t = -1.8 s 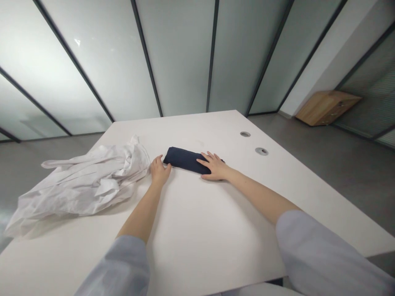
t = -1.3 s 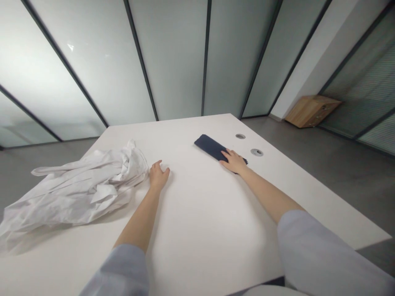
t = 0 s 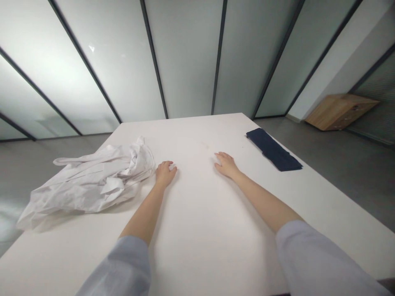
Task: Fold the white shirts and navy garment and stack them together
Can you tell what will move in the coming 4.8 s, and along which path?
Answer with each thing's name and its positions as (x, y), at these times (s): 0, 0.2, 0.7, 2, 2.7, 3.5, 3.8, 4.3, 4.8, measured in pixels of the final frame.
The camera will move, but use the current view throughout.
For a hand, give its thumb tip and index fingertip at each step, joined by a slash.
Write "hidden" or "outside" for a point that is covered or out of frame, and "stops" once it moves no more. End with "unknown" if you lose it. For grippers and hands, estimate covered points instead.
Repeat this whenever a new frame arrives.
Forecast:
white button-up shirt: (108, 167) (108, 167) (108, 167) (108, 167) (115, 156) (200, 153) (200, 160) (199, 160) (195, 155)
left hand: (175, 168)/(173, 164) (175, 169)/(174, 165) (176, 170)/(175, 166) (162, 165)/(158, 155) (124, 129)/(128, 124) (186, 168)/(192, 162) (187, 162)/(187, 159) (192, 172)/(186, 159) (185, 162)/(181, 160)
right hand: (217, 164)/(215, 156) (216, 166)/(213, 161) (216, 167)/(214, 162) (217, 165)/(214, 163) (216, 165)/(214, 161) (215, 162)/(218, 163) (207, 168)/(203, 167) (220, 164)/(218, 161) (211, 169)/(205, 167)

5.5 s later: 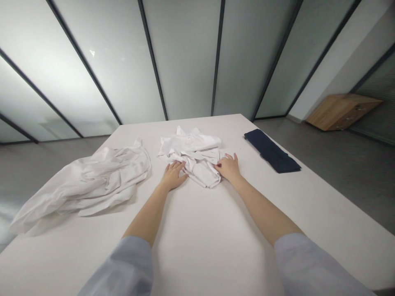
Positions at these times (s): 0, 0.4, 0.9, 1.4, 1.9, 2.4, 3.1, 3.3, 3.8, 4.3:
left hand: (187, 174)/(185, 163) (183, 173)/(178, 158) (170, 168)/(170, 160) (179, 166)/(180, 167) (175, 165)/(178, 169) (183, 176)/(178, 162) (181, 170)/(174, 166) (182, 170)/(173, 164) (185, 175)/(176, 168) (184, 171)/(175, 166)
right hand: (214, 165)/(217, 168) (206, 173)/(209, 172) (227, 163)/(228, 160) (211, 166)/(212, 166) (214, 164)/(217, 170) (214, 167)/(212, 164) (209, 169)/(211, 171) (207, 175)/(211, 175) (209, 174)/(210, 177) (208, 172)/(207, 164)

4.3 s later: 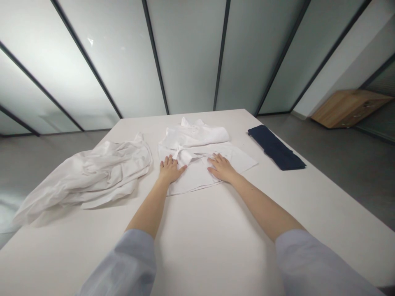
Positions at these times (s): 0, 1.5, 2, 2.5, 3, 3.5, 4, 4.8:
white button-up shirt: (199, 157) (191, 164) (195, 166) (202, 171) (202, 178) (202, 186) (203, 193) (205, 192)
right hand: (209, 168)/(208, 159) (211, 150)/(207, 149) (206, 162)/(203, 163) (271, 135)/(264, 133) (219, 164)/(219, 157) (216, 157)/(217, 150) (216, 162)/(217, 155) (216, 153)/(217, 152)

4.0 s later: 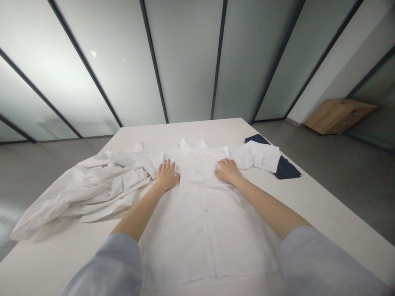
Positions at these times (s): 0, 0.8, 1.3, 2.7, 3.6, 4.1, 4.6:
white button-up shirt: (204, 202) (205, 202) (205, 196) (204, 190) stops
left hand: (179, 174)/(174, 164) (185, 170)/(181, 167) (188, 168)/(180, 161) (185, 173)/(183, 167) (191, 177)/(187, 173) (179, 197)/(176, 190) (171, 202)/(175, 190)
right hand: (215, 171)/(216, 163) (215, 162)/(216, 161) (212, 161)/(214, 155) (266, 153)/(265, 155) (228, 165)/(225, 167) (231, 163)/(229, 165) (235, 162)/(232, 163)

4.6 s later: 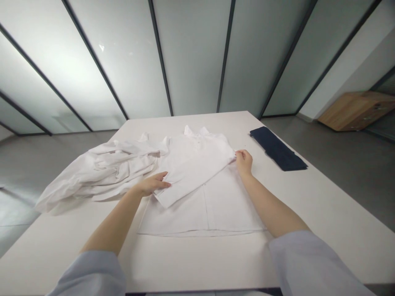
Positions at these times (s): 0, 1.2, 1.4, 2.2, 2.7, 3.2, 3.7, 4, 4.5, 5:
left hand: (172, 187)/(177, 177) (183, 164)/(181, 157) (183, 164)/(181, 157) (183, 165)/(181, 158) (184, 165)/(182, 158) (184, 164)/(182, 157) (180, 164)/(179, 159) (180, 165)/(179, 160) (165, 156)/(164, 154) (166, 152)/(159, 143)
right hand: (238, 153)/(235, 154) (240, 154)/(240, 155) (241, 156)/(241, 158) (225, 138)/(226, 137) (218, 142)/(221, 138) (218, 153)/(222, 146) (216, 165)/(218, 158) stops

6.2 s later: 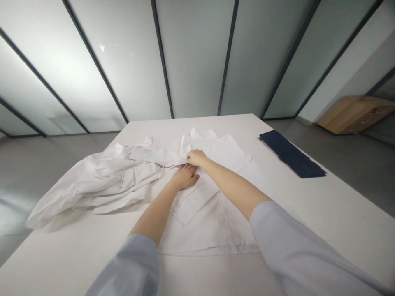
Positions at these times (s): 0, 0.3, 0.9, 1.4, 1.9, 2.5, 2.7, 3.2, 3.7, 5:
left hand: (198, 176)/(198, 167) (198, 176)/(197, 167) (198, 175)/(197, 167) (196, 174)/(195, 166) (184, 167)/(186, 160) (180, 162)/(183, 161) (176, 157)/(177, 156) (175, 159)/(174, 151) (188, 164)/(182, 157) (230, 182)/(237, 177)
right hand: (188, 160)/(187, 160) (209, 156)/(208, 158) (202, 156)/(199, 156) (246, 161)/(249, 146) (251, 153)/(248, 146) (272, 167)/(269, 163) (271, 165)/(266, 165) (263, 173)/(259, 173) (247, 167)/(242, 168) (253, 171)/(247, 169)

